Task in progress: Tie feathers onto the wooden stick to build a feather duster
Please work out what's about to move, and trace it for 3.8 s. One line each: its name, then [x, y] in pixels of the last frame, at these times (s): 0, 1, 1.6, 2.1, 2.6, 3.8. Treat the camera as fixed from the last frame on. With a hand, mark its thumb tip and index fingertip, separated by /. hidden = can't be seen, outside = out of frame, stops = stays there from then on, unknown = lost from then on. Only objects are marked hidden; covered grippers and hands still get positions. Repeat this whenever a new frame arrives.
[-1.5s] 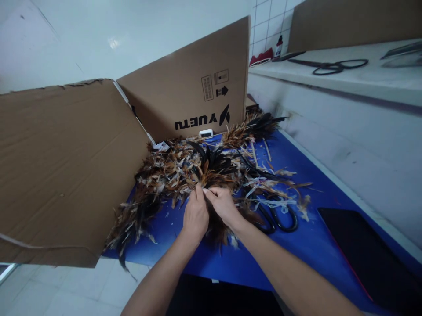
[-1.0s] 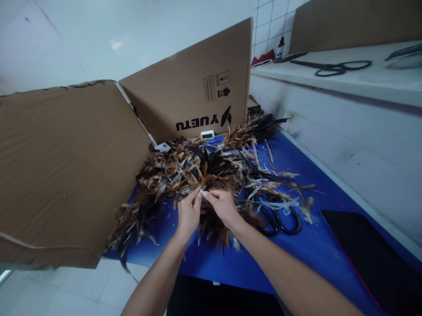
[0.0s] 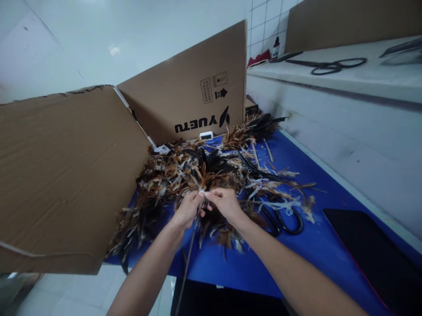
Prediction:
feather duster on wooden stick: [202, 187] [198, 183] [187, 185] [190, 187] [191, 188] [194, 188]
strip of brown feathers: [226, 235] [226, 235] [219, 234] [215, 235] [219, 232] [219, 232]
left hand: [208, 192]/[209, 198] [201, 186]/[199, 193] [190, 185]/[189, 192] [193, 186]/[192, 196] [197, 190]/[197, 197] unknown
right hand: [206, 192]/[208, 200] [206, 194]/[205, 200] [211, 220]/[209, 222] [206, 218]/[205, 223] [195, 194]/[193, 197] [199, 191]/[197, 192]

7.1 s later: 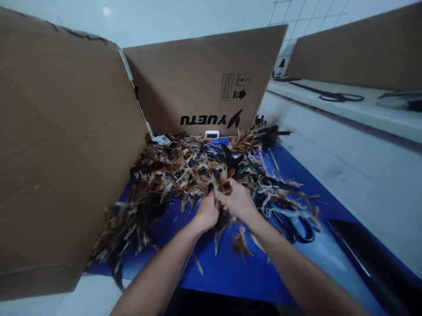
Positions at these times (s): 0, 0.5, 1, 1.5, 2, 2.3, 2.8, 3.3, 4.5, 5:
feather duster on wooden stick: [216, 187] [218, 187] [219, 187] [219, 187] [216, 185] [215, 184] [219, 184] [223, 185] [229, 189] [230, 188]
left hand: [222, 196]/[222, 203] [224, 198]/[224, 200] [226, 198]/[225, 202] [220, 198]/[221, 201] [219, 192]/[216, 195] [219, 191]/[216, 195] unknown
right hand: [218, 193]/[221, 188] [225, 190]/[226, 183] [221, 196]/[214, 198] [223, 194]/[214, 195] [240, 198]/[232, 196] [228, 201]/[224, 201] [225, 195]/[222, 202] [230, 197]/[231, 206] [234, 195]/[228, 203] [235, 193]/[231, 201]

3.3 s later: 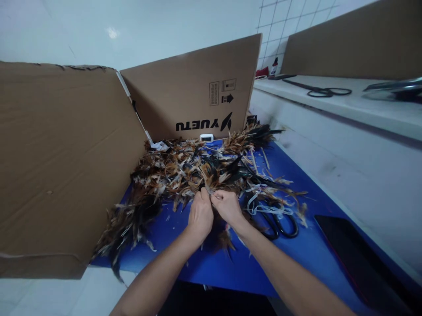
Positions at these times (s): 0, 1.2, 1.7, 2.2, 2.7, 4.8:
left hand: [206, 199]/[208, 194] [214, 193]/[212, 192] [213, 192]/[215, 196] [219, 190]/[216, 198] [215, 191]/[213, 197] [203, 192]/[202, 198]
right hand: [213, 196]/[214, 204] [213, 194]/[210, 201] [215, 192]/[213, 199] [218, 191]/[217, 200] [219, 192]/[219, 202] [226, 197]/[224, 193]

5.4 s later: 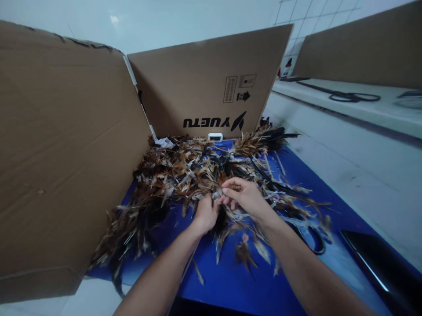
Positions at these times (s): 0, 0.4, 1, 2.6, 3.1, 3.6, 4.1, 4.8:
small brown feather tuft: [243, 252] [243, 252] [243, 252] [243, 252] [243, 252] [233, 199] [226, 191] [226, 186]
right hand: [222, 189]/[224, 188] [218, 190]/[220, 191] [221, 191]/[217, 192] [251, 219]/[241, 221] [251, 244]/[247, 252] [229, 202]/[233, 204] [221, 195]/[225, 198] [223, 197]/[225, 199]

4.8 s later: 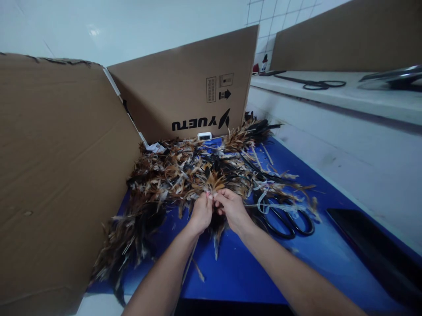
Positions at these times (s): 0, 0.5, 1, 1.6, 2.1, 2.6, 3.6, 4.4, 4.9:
feather duster on wooden stick: [212, 188] [209, 186] [212, 187] [216, 185] [218, 182] [217, 179] [211, 183] [214, 182] [218, 186]
left hand: [212, 194]/[214, 202] [210, 189]/[208, 198] [212, 194]/[212, 201] [215, 199]/[214, 194] [220, 192]/[221, 192] [215, 191]/[216, 188] [213, 191]/[210, 190] [216, 197]/[217, 198] [219, 192]/[214, 190]
right hand: [214, 194]/[216, 196] [218, 200]/[215, 201] [218, 196]/[216, 201] [219, 193]/[222, 204] [223, 190]/[220, 197] [221, 188]/[224, 200] [216, 188]/[215, 197] [218, 189]/[225, 201] [222, 190]/[224, 200]

